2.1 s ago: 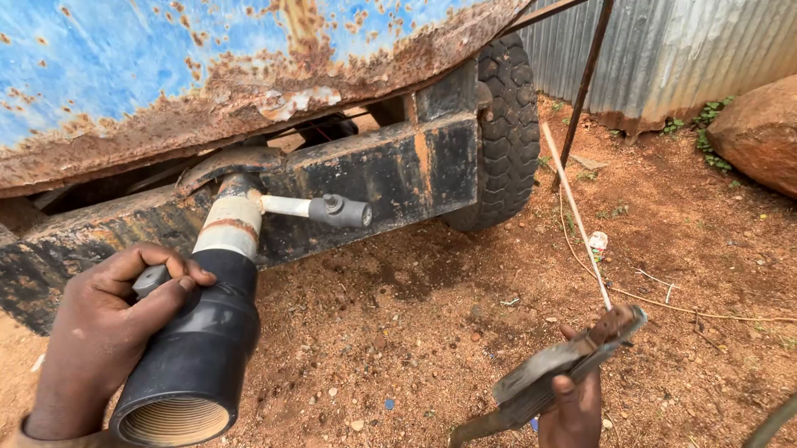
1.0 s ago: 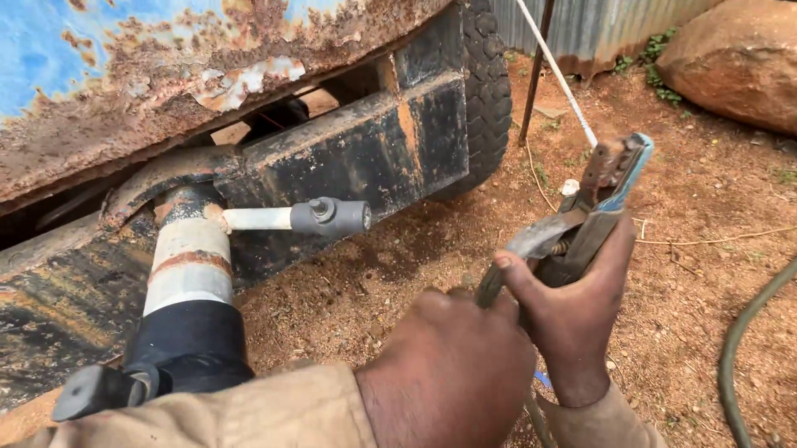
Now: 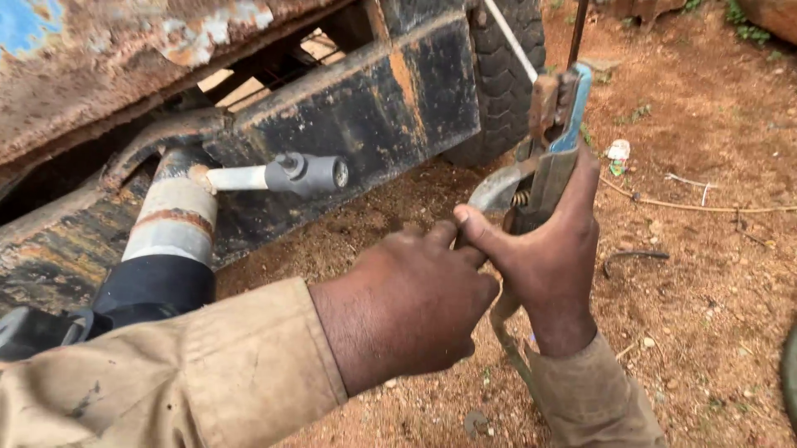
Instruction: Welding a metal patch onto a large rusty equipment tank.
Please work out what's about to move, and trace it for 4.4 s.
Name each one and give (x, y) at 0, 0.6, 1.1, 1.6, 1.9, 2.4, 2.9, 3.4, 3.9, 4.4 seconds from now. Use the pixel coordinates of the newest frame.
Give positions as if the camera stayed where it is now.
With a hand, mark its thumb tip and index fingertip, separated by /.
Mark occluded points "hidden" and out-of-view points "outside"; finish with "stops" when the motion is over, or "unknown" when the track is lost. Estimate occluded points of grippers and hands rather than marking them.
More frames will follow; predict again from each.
welding electrode holder with rod: (542, 174) (519, 184) (518, 174) (517, 176) (517, 173) (520, 171) (527, 174) (548, 141) (573, 110) (538, 103)
left hand: (456, 347)/(458, 297) (441, 367)/(448, 316) (437, 360)/(446, 301) (434, 358)/(442, 303) (434, 351)/(444, 299) (435, 345)/(446, 297) (441, 352)/(458, 313) (454, 311)/(383, 299) (479, 221)/(474, 182) (465, 230)/(451, 204)
right hand: (463, 212)/(563, 135) (440, 216)/(545, 138) (439, 213)/(546, 136) (437, 215)/(544, 138) (438, 214)/(544, 135) (439, 210)/(547, 134) (441, 215)/(535, 143) (441, 208)/(559, 114) (477, 172)/(590, 63) (456, 170)/(567, 62)

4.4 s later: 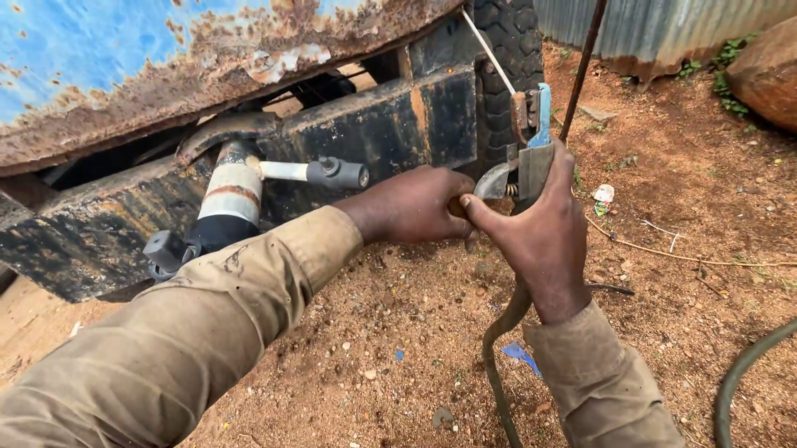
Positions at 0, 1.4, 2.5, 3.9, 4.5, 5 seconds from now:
welding electrode holder with rod: (528, 164) (526, 164) (527, 157) (532, 151) (551, 186) (550, 163)
left hand: (472, 239)/(465, 222) (472, 230)/(458, 207) (466, 225)/(458, 197) (474, 220)/(461, 189) (490, 245)/(490, 216) (491, 240)/(485, 206)
right hand: (471, 200)/(549, 141) (471, 199)/(551, 132) (471, 195)/(546, 131) (476, 187)/(551, 127) (490, 222)/(556, 170) (493, 201)/(562, 141)

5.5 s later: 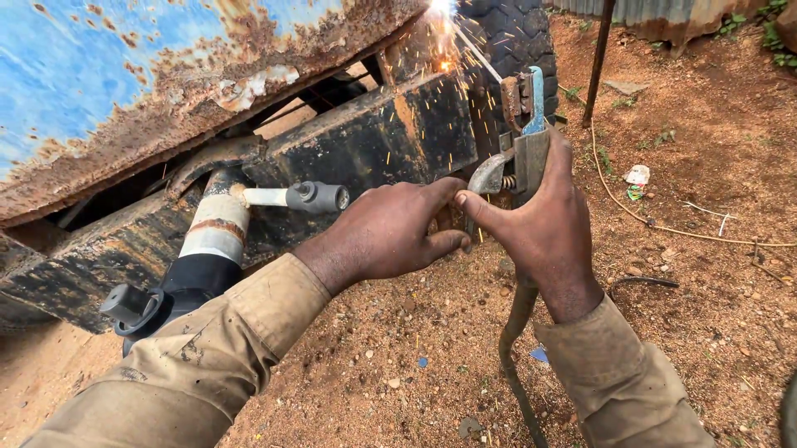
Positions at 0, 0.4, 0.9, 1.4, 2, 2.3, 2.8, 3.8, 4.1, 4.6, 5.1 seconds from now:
welding electrode holder with rod: (526, 152) (523, 148) (521, 147) (520, 146) (520, 145) (517, 143) (516, 142) (513, 138) stops
left hand: (462, 245)/(459, 191) (462, 244)/(461, 192) (460, 241)/(450, 199) (461, 240)/(453, 192) (461, 238)/(449, 193) (460, 237)/(450, 195) (457, 239)/(451, 190) (456, 236)/(448, 181) (456, 236)/(447, 181) (457, 235)/(446, 177) (456, 233)/(448, 164)
right hand: (465, 199)/(544, 124) (464, 197)/(538, 124) (461, 195)/(536, 121) (461, 191)/(531, 119) (460, 190)/(527, 121) (458, 190)/(528, 120) (453, 188)/(530, 115) (452, 184)/(522, 115) (454, 184)/(522, 114) (452, 184)/(530, 110) (456, 176)/(529, 101)

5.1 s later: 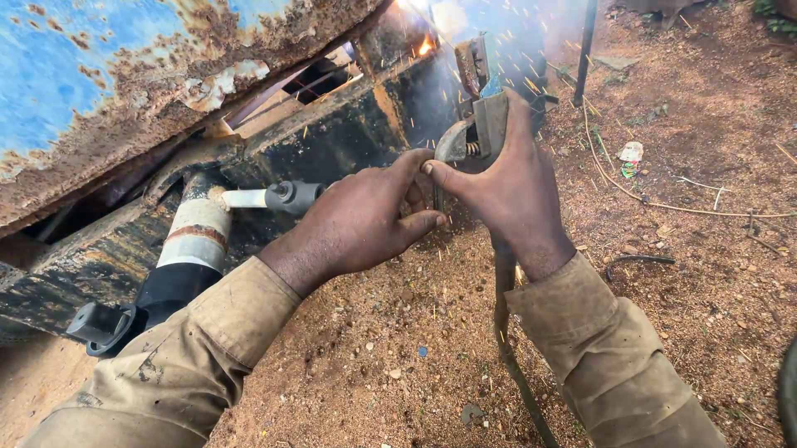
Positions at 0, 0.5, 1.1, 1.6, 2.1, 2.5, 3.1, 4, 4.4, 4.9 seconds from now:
welding electrode holder with rod: (486, 117) (484, 119) (481, 115) (476, 114) (476, 112) (476, 111) (474, 109) (471, 108) stops
left hand: (434, 225)/(422, 154) (437, 224)/(423, 159) (435, 223)/(420, 153) (432, 220)/(415, 151) (433, 218)/(416, 150) (434, 218)/(413, 150) (433, 216)/(415, 147) stops
right hand: (432, 166)/(502, 82) (432, 172)/(504, 88) (429, 169)/(495, 88) (427, 167)/(496, 86) (425, 165)/(490, 89) (424, 165)/(493, 86) (422, 159)/(496, 77) (424, 161)/(484, 91) (423, 157)/(485, 79) (421, 157)/(487, 76)

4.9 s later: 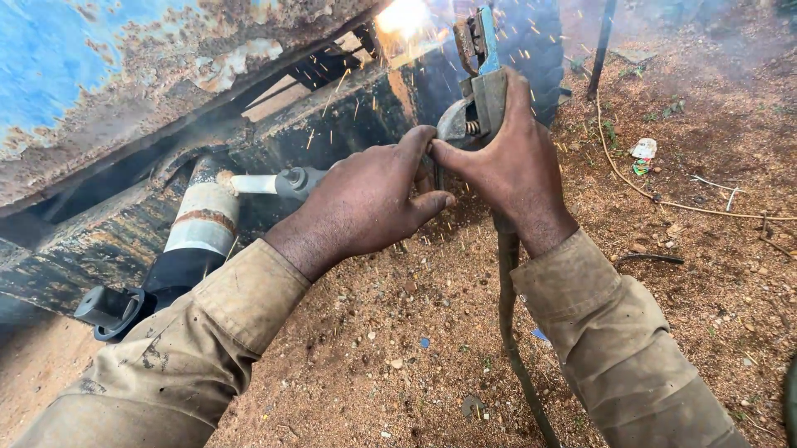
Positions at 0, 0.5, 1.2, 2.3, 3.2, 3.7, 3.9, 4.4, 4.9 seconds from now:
welding electrode holder with rod: (486, 92) (484, 89) (480, 88) (500, 169) (490, 115) (486, 111) (487, 111) (483, 106) (492, 120)
left hand: (445, 201)/(425, 128) (442, 202)/(422, 126) (442, 202)/(419, 131) (462, 224)/(448, 213) (438, 176)/(412, 162) (435, 170)/(408, 156) (435, 169)/(408, 159) (429, 169)/(403, 161) (436, 179)/(411, 167)
right hand: (434, 144)/(508, 62) (435, 143)/(501, 65) (428, 140)/(488, 76) (452, 189)/(495, 140) (460, 184)/(465, 195) (457, 181)/(462, 192) (457, 182)/(462, 191) (455, 179)/(461, 189) (457, 192)/(462, 205)

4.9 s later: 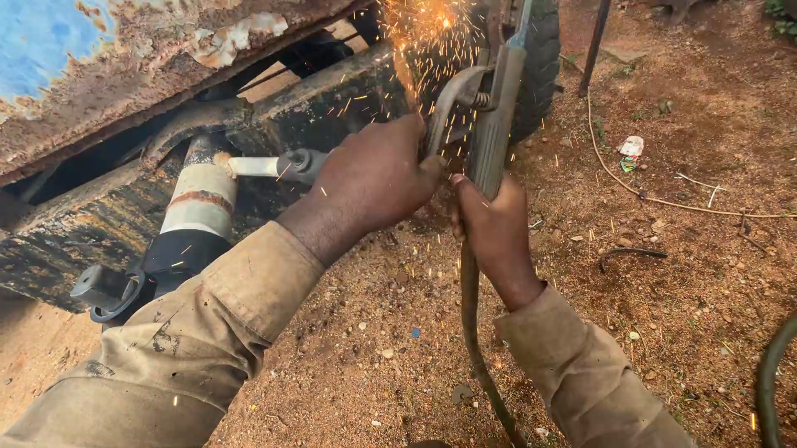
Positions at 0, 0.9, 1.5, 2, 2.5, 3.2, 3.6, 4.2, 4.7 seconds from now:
welding electrode holder with rod: (494, 106) (476, 87) (474, 85) (473, 84) (473, 82) stops
left hand: (437, 162)/(412, 150) (424, 147)/(398, 138) (419, 142)/(394, 132) (420, 142)/(395, 140) (419, 141)/(396, 134) (415, 139)/(394, 130) stops
right hand: (456, 178)/(460, 192) (444, 158)/(451, 168) (445, 156)/(451, 168) (442, 155)/(448, 169) (443, 154)/(450, 163) (443, 152)/(448, 164) (444, 153)/(450, 165) (442, 150)/(447, 164) (444, 146)/(451, 158)

